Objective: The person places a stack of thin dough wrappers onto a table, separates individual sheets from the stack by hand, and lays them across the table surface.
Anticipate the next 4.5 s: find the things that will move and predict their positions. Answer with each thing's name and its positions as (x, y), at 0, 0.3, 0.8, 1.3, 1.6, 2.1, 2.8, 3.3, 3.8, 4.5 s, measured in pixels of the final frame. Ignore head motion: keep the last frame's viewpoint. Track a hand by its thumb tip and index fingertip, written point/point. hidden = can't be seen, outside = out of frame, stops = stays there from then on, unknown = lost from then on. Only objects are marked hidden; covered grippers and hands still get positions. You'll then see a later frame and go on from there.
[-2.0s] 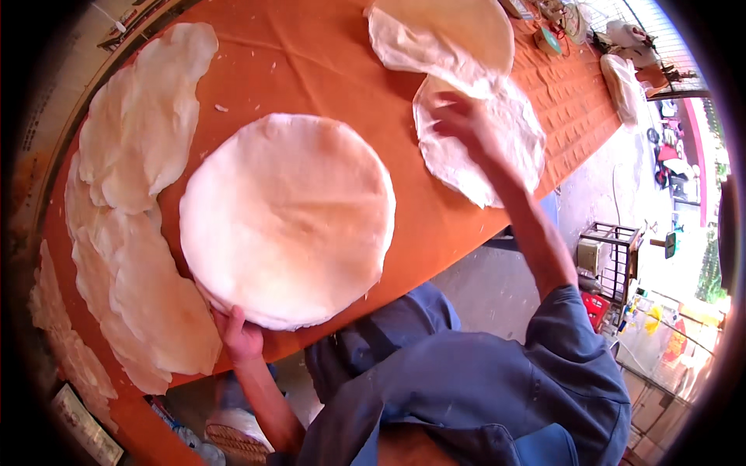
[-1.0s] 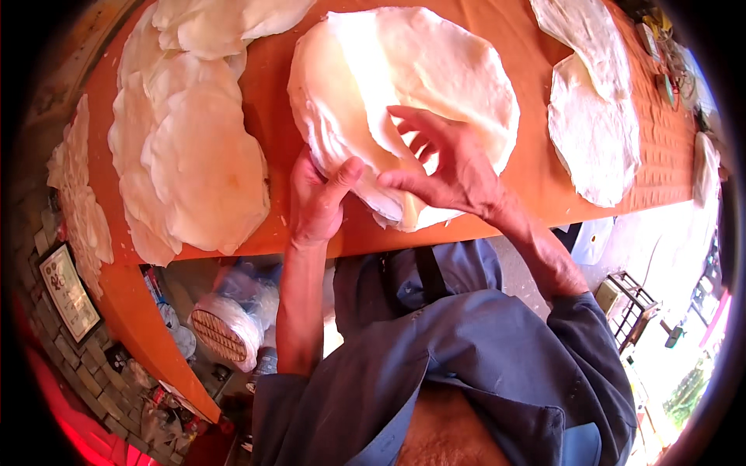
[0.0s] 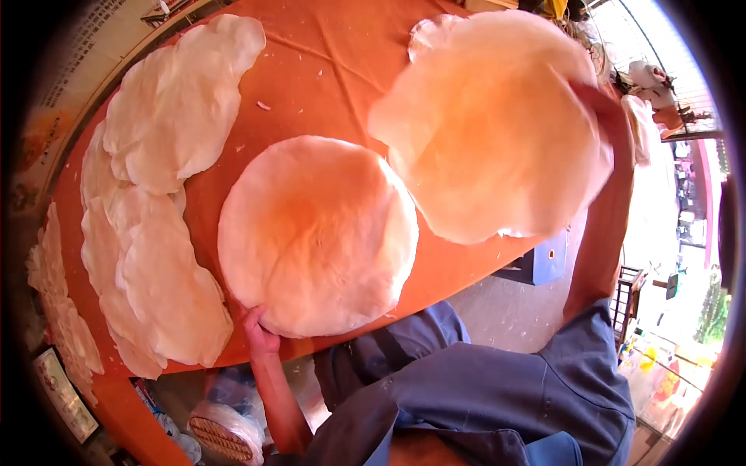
stack of round dough wrappers: (317, 236) (315, 237) (309, 243) (314, 242) (310, 244) (308, 245) (305, 248) (298, 251) (305, 259) (301, 271)
thin round dough wrapper: (490, 128) (440, 24) (392, 20) stops
thin round dough wrapper: hidden hidden hidden (320, 244) (446, 143) (558, 143) (544, 148) (538, 151) (546, 148) (551, 161)
left hand: (261, 308)/(248, 281) (259, 310)/(244, 287) (251, 324)/(240, 295) (262, 303)/(250, 273) (253, 306)/(239, 281) (242, 320)/(232, 292) (240, 328)/(231, 296) (236, 328)/(228, 304) (266, 326)/(247, 286) (287, 315)/(274, 280)
right hand: (575, 88)/(555, 68) outside (351, 191)/(337, 173) (290, 304)/(293, 297) (531, 130)/(526, 127) (542, 176)/(556, 160) (557, 124)/(555, 138) (504, 173)/(519, 157) (534, 175)/(535, 161) (313, 303)/(311, 289)

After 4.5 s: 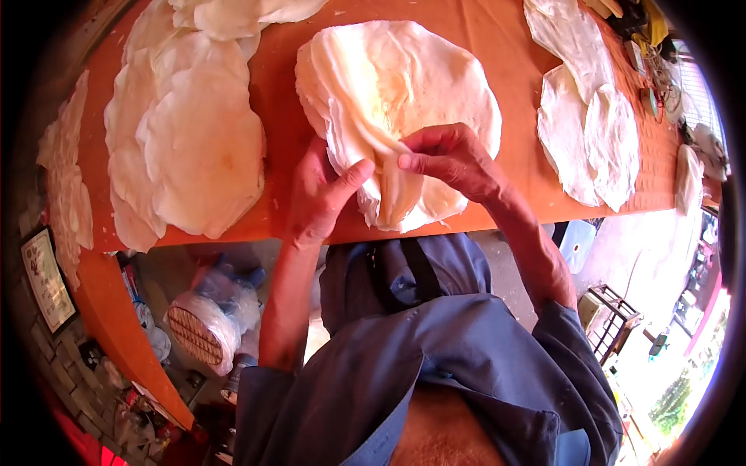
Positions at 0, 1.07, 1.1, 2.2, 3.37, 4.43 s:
stack of round dough wrappers: (400, 120) (405, 114) (404, 116) (393, 124) (404, 118) (385, 128)
thin round dough wrapper: (414, 105) (492, 117) (487, 118) (584, 53) (591, 66) (591, 66)
thin round dough wrapper: hidden hidden hidden hidden (423, 103) outside
left hand: (370, 158)/(359, 123) (313, 157)/(311, 145) (317, 158)/(310, 145) (296, 186)/(298, 157) (342, 158)/(331, 132) (324, 192)/(310, 154)
right hand: (400, 159)/(394, 150) (343, 159)/(348, 153) (336, 166)/(338, 160) (600, 120)/(596, 121) (384, 156)/(378, 159) (443, 96)/(431, 76)

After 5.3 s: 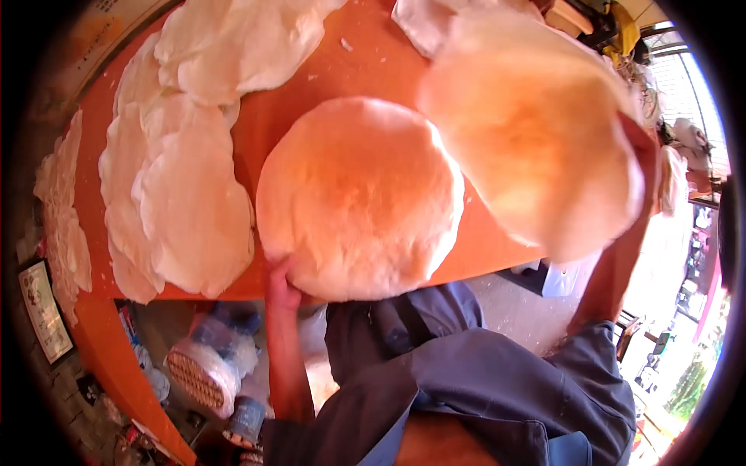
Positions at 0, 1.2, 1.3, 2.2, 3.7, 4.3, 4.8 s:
stack of round dough wrappers: (360, 198) (368, 192) (363, 201) (350, 207) (323, 237) (337, 206) (326, 219)
thin round dough wrapper: (530, 134) (545, 117) (545, 117) (545, 117) hidden hidden hidden
thin round dough wrapper: hidden (383, 179) (376, 187) (493, 52) (400, 58) stops
thin round dough wrapper: hidden hidden hidden hidden (384, 241) (551, 182) (532, 254)
left hand: (290, 258)/(282, 233) (324, 240)/(315, 209) (321, 238)/(312, 207) (284, 274)/(277, 252) (265, 276)/(259, 255) (264, 268)/(259, 247) (293, 268)/(285, 227)
right hand: (613, 119)/(595, 105) (364, 237)/(350, 200) (363, 235)/(348, 215) outside (367, 201)/(355, 188) (590, 221)/(591, 218) (337, 268)/(330, 237)

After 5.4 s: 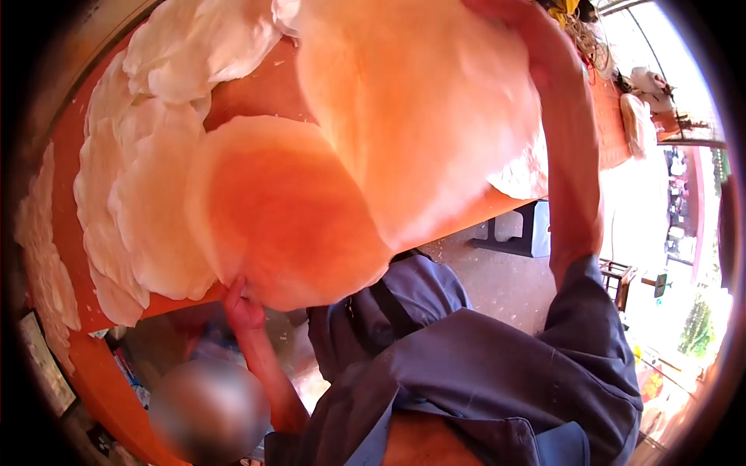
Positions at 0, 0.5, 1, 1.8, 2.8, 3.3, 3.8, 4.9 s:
stack of round dough wrappers: (291, 213) (300, 196) (300, 191) (291, 221) (194, 194) (179, 264) (340, 111) (331, 121)
thin round dough wrapper: (420, 105) (454, 51) (428, 71) (428, 71) hidden hidden hidden hidden
thin round dough wrapper: hidden hidden (314, 166) (439, 120) hidden hidden hidden hidden
thin round dough wrapper: hidden hidden hidden hidden (270, 105) (413, 101) hidden hidden
left hand: (239, 279)/(233, 260) (232, 275)/(238, 251) (266, 246)/(253, 222) (221, 295)/(224, 272) (225, 264)/(218, 253) (159, 292)/(139, 265) (387, 195)/(372, 173) (313, 373)/(304, 371)
right hand: outside (516, 89)/(516, 91) (322, 208)/(310, 191) (494, 98)/(512, 78) (329, 58)/(314, 46) (424, 60)/(438, 39) (427, 57)/(435, 29) (294, 175)/(279, 155)

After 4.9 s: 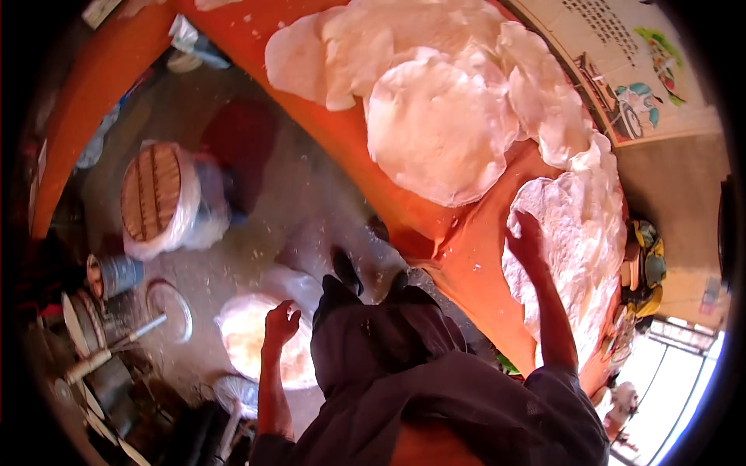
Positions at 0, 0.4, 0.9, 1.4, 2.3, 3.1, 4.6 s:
small stack of dough wrappers: (436, 128) (436, 128) (438, 151) (437, 167) (485, 165) (452, 182) (465, 121)
left hand: (297, 312)/(291, 301) (277, 283)/(273, 271) (273, 231)/(274, 220) (261, 200)/(265, 192) (452, 135)/(458, 137) (409, 134)/(416, 132) (455, 70)/(460, 75)
right hand: (504, 228)/(515, 212) (428, 194)/(431, 171) (444, 230)/(447, 212) (529, 150)/(540, 143) (474, 194)/(473, 204) (643, 244)/(643, 246) (536, 187)/(536, 182)

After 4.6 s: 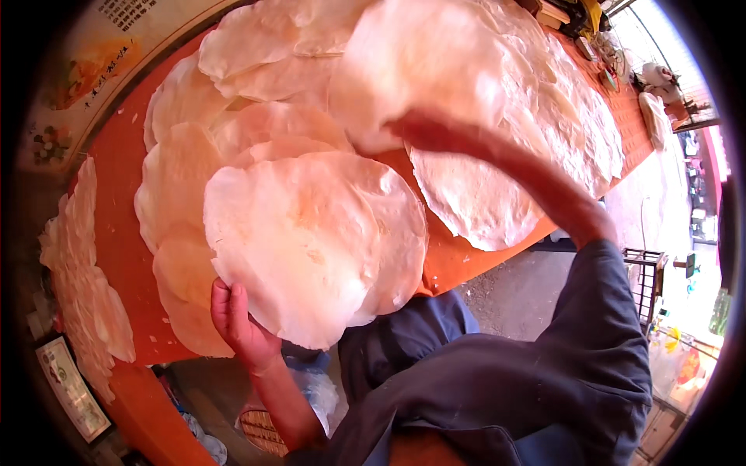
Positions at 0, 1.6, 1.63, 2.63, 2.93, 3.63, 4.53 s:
small stack of dough wrappers: (291, 245) (256, 203) (250, 203) hidden hidden hidden hidden
thin round dough wrapper: (420, 70) (370, 130) (370, 130) hidden hidden hidden hidden
thin round dough wrapper: hidden hidden hidden (395, 214) (378, 238) (378, 238) hidden
thin round dough wrapper: hidden hidden hidden (301, 257) (296, 249) (274, 249) (422, 142)
thin round dough wrapper: hidden hidden hidden (194, 293) (191, 293) (182, 301) (252, 284)
left hand: (233, 294)/(237, 283) (151, 203)/(149, 165) (118, 181)/(138, 142) (240, 329)/(223, 327) (227, 320)/(220, 313) (229, 339)/(225, 327) (208, 324)/(207, 314)
right hand: (393, 133)/(386, 129) (401, 210)/(383, 227) (402, 204)/(375, 231) (435, 247)/(432, 210) (324, 322)/(312, 299) (264, 258)/(261, 255) (523, 40)/(513, 26)

